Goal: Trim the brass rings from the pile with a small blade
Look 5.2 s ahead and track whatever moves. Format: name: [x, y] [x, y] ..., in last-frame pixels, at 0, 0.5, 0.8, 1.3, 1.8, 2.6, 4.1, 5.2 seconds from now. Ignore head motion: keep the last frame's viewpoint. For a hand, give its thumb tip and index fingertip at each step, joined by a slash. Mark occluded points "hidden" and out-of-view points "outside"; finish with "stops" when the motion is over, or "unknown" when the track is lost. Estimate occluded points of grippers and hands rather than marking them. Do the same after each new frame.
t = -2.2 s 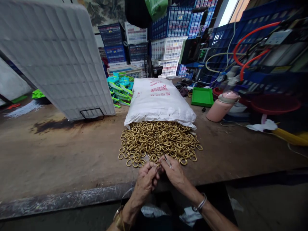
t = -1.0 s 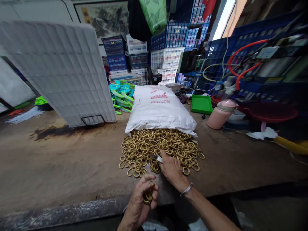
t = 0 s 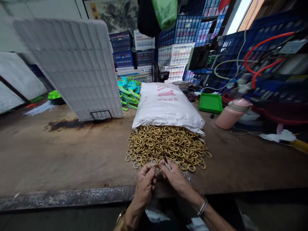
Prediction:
small blade with white handle: [167, 164] [166, 169] [168, 168] [161, 176] [165, 169] [167, 162] [166, 165] [160, 172]
brass ring: [157, 168] [157, 171] [159, 173] [158, 176] [157, 180] hidden hidden hidden
brass ring: hidden hidden hidden hidden hidden [159, 166] [158, 169] [156, 171]
left hand: [155, 166]/[155, 169] [156, 169]/[157, 178] [156, 172]/[157, 179] [158, 173]/[158, 176] [156, 178]/[158, 183] [153, 171]/[152, 171] [158, 168]/[158, 173] [158, 170]/[157, 174]
right hand: [159, 162]/[160, 170] [159, 168]/[161, 173] [161, 166]/[163, 174] [169, 183]/[162, 178] [172, 173]/[166, 170] [163, 161]/[164, 167] [159, 163]/[162, 171] [167, 177]/[161, 174]

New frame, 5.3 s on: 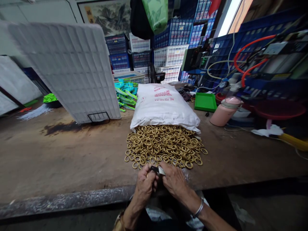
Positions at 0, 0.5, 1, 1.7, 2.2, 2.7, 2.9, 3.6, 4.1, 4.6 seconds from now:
left hand: [157, 169]/[156, 173] [156, 168]/[155, 172] [154, 168]/[155, 173] [152, 171]/[152, 177] [146, 166]/[150, 174] [151, 172]/[151, 178] [152, 175]/[150, 178] [151, 172]/[151, 175] [152, 174]/[153, 179] [152, 173]/[153, 178]
right hand: [166, 175]/[160, 171] [167, 173]/[160, 170] [167, 171]/[162, 171] [168, 173]/[162, 170] [152, 167]/[154, 179] [152, 169]/[150, 172] [153, 169]/[152, 173] [153, 166]/[155, 176] [153, 168]/[154, 175] [162, 180]/[157, 180]

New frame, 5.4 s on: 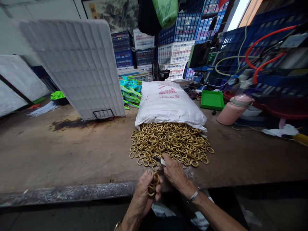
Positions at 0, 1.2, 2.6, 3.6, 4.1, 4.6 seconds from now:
small blade with white handle: [161, 161] [166, 162] [170, 164] [171, 161] [172, 160] hidden
bunch of brass rings: [153, 187] hidden hidden [150, 184] [150, 178] [150, 173]
brass ring: hidden [158, 164] [159, 173] hidden hidden hidden
left hand: [153, 172]/[156, 177] [156, 163]/[156, 165] [157, 171]/[157, 177] [155, 171]/[155, 171] unknown
right hand: [167, 165]/[162, 160] [160, 161]/[160, 164] [175, 169]/[170, 166] [169, 161]/[167, 164] [164, 162]/[165, 166] unknown

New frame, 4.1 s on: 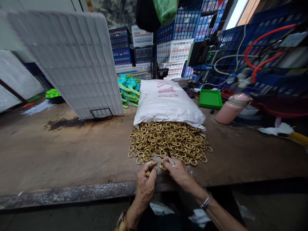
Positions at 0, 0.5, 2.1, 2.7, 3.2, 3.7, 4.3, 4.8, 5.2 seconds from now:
small blade with white handle: [171, 160] hidden [164, 163] [164, 165] [181, 167] [180, 172] [177, 173] [174, 168] [162, 154]
brass ring: hidden hidden hidden hidden [171, 169] [172, 175] [174, 173] [176, 179] [163, 179]

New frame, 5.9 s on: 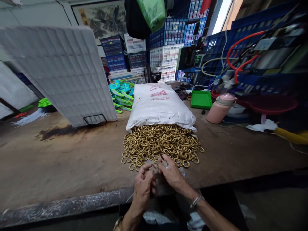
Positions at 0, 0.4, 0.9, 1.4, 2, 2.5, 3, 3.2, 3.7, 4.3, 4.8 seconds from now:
small blade with white handle: [164, 162] [166, 168] [165, 166] [159, 174] [159, 161] [156, 161] [163, 161] [164, 164] [163, 167] [163, 169] [161, 175]
brass ring: [156, 166] [157, 172] [158, 172] [155, 175] hidden hidden hidden hidden hidden hidden hidden
brass ring: hidden hidden hidden hidden hidden hidden [157, 165] [156, 173] stops
left hand: [153, 169]/[152, 165] [159, 173]/[161, 176] [157, 172]/[159, 180] [156, 171]/[155, 177] [152, 177]/[155, 182] [147, 172]/[148, 182] unknown
right hand: [158, 161]/[158, 164] [158, 167]/[160, 171] [159, 167]/[160, 173] [165, 180]/[159, 177] [164, 165]/[161, 161] [163, 163]/[158, 161] [159, 163]/[160, 167] [157, 172]/[160, 175] [156, 172]/[159, 179] [157, 170]/[160, 175] [166, 180]/[160, 179]

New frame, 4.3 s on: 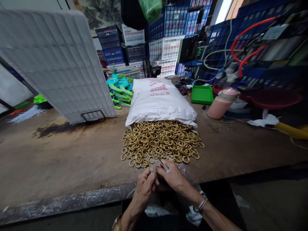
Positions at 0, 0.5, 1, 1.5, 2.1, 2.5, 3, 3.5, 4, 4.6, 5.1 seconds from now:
small blade with white handle: [164, 166] [162, 171] [169, 166] [200, 154] [173, 173] [169, 169] [169, 165] [166, 171] [160, 167] [150, 160] [149, 159]
brass ring: [156, 170] [158, 171] [163, 178] hidden hidden hidden hidden hidden hidden hidden hidden
brass ring: hidden hidden hidden hidden [166, 171] [161, 171] [161, 170] [160, 172] [155, 182] hidden hidden
bunch of brass rings: hidden hidden hidden [156, 189] hidden hidden hidden hidden hidden [140, 192] [140, 191]
left hand: [157, 170]/[158, 181] [157, 168]/[157, 175] [162, 177]/[162, 183] [160, 173]/[163, 174] [164, 170]/[164, 170] [161, 171]/[164, 177] [161, 169]/[161, 176] [159, 169]/[158, 174] [154, 180]/[154, 187] [144, 177]/[147, 176] [141, 173]/[143, 181]
right hand: [157, 167]/[160, 171] [166, 176]/[161, 175] [177, 172]/[171, 167] [200, 156]/[201, 156] [175, 174]/[171, 172] [162, 166]/[164, 173] [163, 166]/[164, 173] [168, 174]/[165, 175] [167, 173]/[162, 169] [154, 162]/[154, 156] [154, 161]/[151, 157]

